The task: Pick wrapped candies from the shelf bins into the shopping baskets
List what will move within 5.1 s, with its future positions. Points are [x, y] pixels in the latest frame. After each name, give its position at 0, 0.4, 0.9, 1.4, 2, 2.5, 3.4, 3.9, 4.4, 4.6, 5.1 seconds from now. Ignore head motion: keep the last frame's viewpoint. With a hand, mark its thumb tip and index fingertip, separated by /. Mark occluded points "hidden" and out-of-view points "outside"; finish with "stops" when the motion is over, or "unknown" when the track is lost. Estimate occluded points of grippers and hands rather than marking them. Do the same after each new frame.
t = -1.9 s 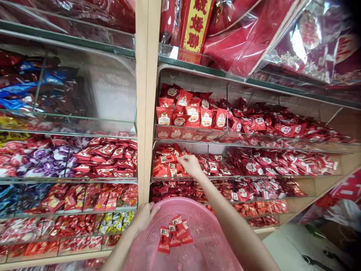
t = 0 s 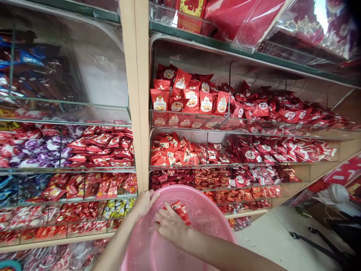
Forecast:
pink plastic basket: [178, 235] [178, 234] [181, 235] [178, 232] [181, 227] [181, 226] [179, 234] [180, 233] [181, 229] [181, 226] [181, 224]
red wrapped candy: hidden hidden hidden hidden [173, 158] [174, 157] [168, 209] hidden hidden hidden hidden

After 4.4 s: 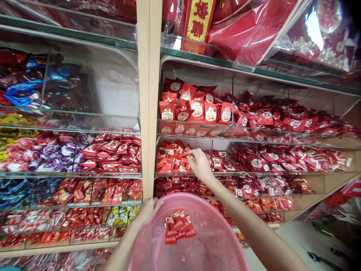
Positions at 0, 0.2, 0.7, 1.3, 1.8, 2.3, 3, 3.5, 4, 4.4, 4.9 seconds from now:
pink plastic basket: [186, 239] [186, 236] [186, 234] [187, 242] [187, 243] [201, 250] outside outside outside outside outside
red wrapped candy: hidden [183, 151] [181, 150] [186, 196] [189, 218] [197, 226] hidden hidden hidden hidden hidden
left hand: [162, 201]/[158, 209] [162, 200]/[158, 208] [162, 200]/[158, 208] [163, 200]/[159, 208] [163, 201]/[159, 209] [176, 205]/[172, 212] [257, 228]/[248, 232] unknown
right hand: [188, 156]/[187, 155] [187, 148]/[183, 146] [183, 147]/[182, 149] [192, 186]/[192, 190] [190, 205]/[191, 209] [198, 211]/[199, 217] [302, 243]/[296, 247] outside unknown

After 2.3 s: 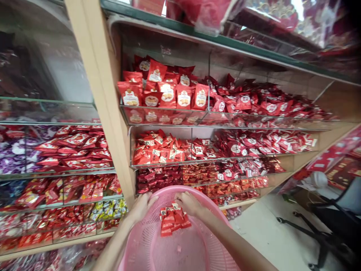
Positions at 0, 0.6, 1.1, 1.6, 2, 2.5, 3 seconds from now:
pink plastic basket: [179, 235] [256, 255] [310, 236] [350, 222] [357, 207] [325, 191] [305, 185]
left hand: [156, 196]/[153, 203] [232, 208]/[225, 213] unknown
right hand: [179, 199]/[180, 205] [268, 217]/[262, 220] outside unknown

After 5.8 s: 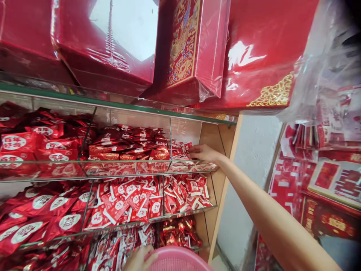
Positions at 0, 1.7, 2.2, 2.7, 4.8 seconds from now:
pink plastic basket: [176, 261] outside outside outside [178, 265]
white and red candy packet: [189, 151] outside outside hidden hidden
right hand: [188, 156]/[187, 154] outside outside unknown

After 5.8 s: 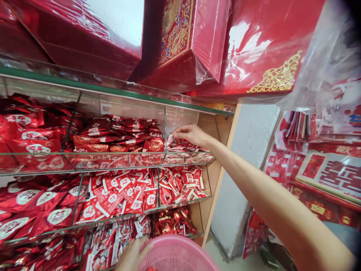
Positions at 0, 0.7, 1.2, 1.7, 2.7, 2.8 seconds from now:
white and red candy packet: [171, 139] [192, 211] outside outside outside outside
right hand: [174, 138]/[172, 137] [201, 205]/[202, 209] outside unknown

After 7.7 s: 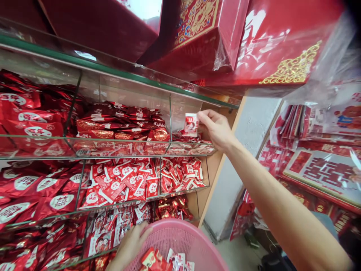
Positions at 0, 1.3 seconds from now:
white and red candy packet: [191, 124] [170, 258]
right hand: [200, 115]/[197, 120] [176, 269]/[175, 270]

